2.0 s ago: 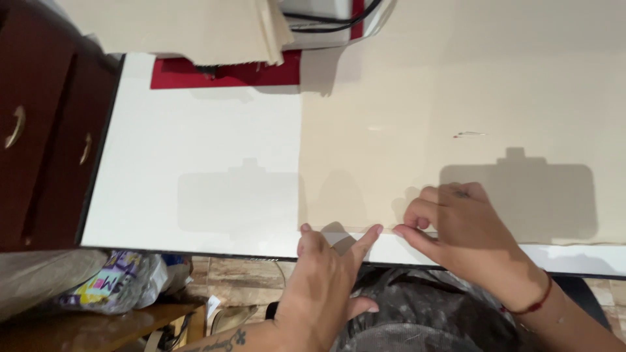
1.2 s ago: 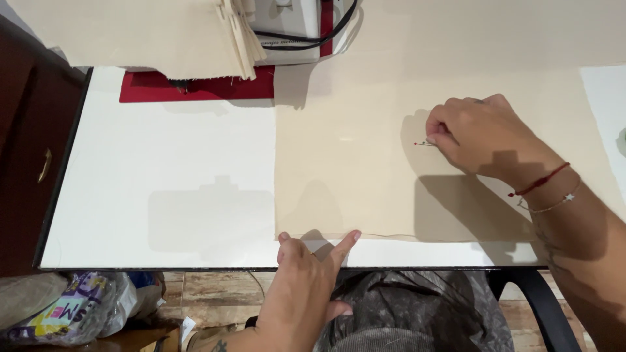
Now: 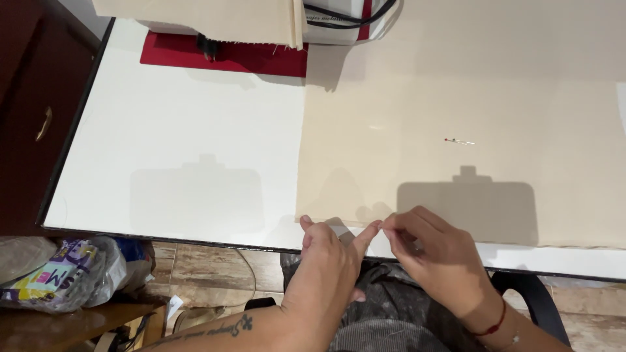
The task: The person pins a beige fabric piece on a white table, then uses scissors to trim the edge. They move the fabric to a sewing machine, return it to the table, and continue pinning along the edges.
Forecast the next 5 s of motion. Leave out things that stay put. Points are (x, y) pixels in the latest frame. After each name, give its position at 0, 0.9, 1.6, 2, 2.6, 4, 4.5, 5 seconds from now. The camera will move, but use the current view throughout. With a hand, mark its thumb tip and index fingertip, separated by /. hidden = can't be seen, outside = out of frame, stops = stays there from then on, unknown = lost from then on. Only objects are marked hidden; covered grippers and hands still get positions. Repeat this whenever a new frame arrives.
beige fabric piece: (460, 122) (460, 122) (460, 122) (455, 127) (451, 131) stops
white-headed sewing pin: (381, 227) (362, 224) (357, 225) (357, 224) (361, 223) (344, 223) stops
left hand: (359, 300)/(379, 222) (350, 275)/(335, 219) (363, 279)/(339, 219) (365, 278)/(343, 221) (376, 274)/(354, 227) (332, 255)/(317, 223) (325, 253)/(312, 223) (324, 252)/(310, 224)
right hand: (390, 232)/(389, 234) (385, 225)/(378, 232) (389, 223)/(368, 223) (366, 217)/(384, 236) (372, 216)/(377, 224) (378, 245)/(356, 221) (375, 247)/(366, 227) (380, 247)/(368, 223)

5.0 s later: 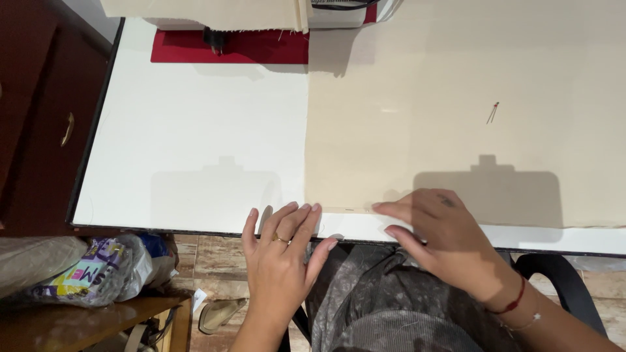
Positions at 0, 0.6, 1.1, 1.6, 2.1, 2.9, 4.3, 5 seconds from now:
beige fabric piece: (463, 108) (463, 111) (468, 110) (473, 112) (477, 111) (472, 115) (456, 112) (456, 112)
left hand: (335, 239)/(319, 212) (408, 255)/(399, 220) (428, 266)/(411, 216) (438, 267)/(416, 218) (452, 268)/(435, 218) (488, 281)/(477, 222) (535, 293)/(531, 221) (519, 286)/(520, 225)
right hand: (392, 232)/(378, 209) (422, 219)/(427, 219) (424, 215)/(444, 216) (439, 219)/(457, 219) (463, 216)/(484, 223) (509, 226)/(516, 225) (535, 203)/(539, 212) (511, 116)/(514, 123)

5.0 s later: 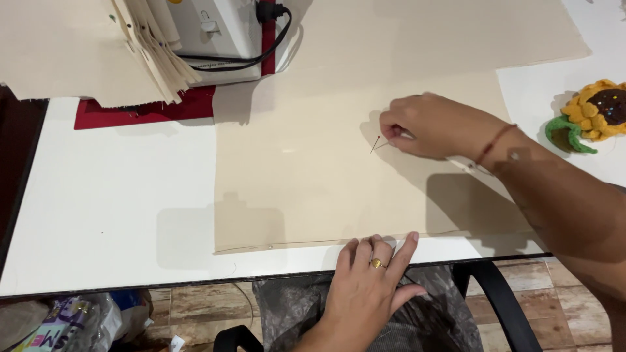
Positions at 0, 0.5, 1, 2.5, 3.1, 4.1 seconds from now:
green-headed sewing pin: (384, 145) (424, 176) (418, 234) (396, 236) (391, 237) (391, 237)
left hand: (424, 292)/(412, 235) (425, 286)/(411, 232) (427, 282)/(410, 232) (408, 287)/(390, 261) (396, 281)/(379, 259) (445, 280)/(436, 242)
right hand: (397, 138)/(401, 144) (441, 193)/(434, 182) (432, 237)/(421, 232) (418, 229)/(404, 230) (417, 240)/(410, 229) (452, 235)/(451, 231)

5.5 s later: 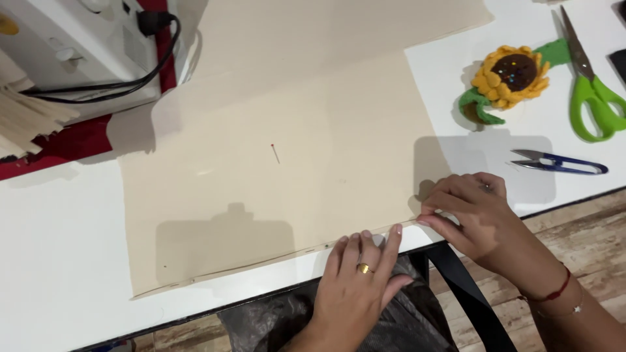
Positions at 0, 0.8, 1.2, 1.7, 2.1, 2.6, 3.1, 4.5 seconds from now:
red-headed sewing pin: (276, 154) (276, 154) (276, 154) (276, 154) (276, 154) (281, 150) (461, 185) (444, 211)
left hand: (413, 277)/(396, 227) (442, 274)/(415, 223) (452, 270)/(434, 214) (462, 265)/(445, 210) (458, 257)/(449, 209) (451, 257)/(445, 207) (458, 253)/(446, 207) (452, 267)/(435, 228)
right hand: (424, 217)/(428, 215) (447, 211)/(459, 207) (448, 211)/(466, 204) (454, 206)/(465, 201) (367, 152)/(360, 147) (286, 141)/(295, 143) (473, 190)/(465, 183) (472, 217)/(455, 207)

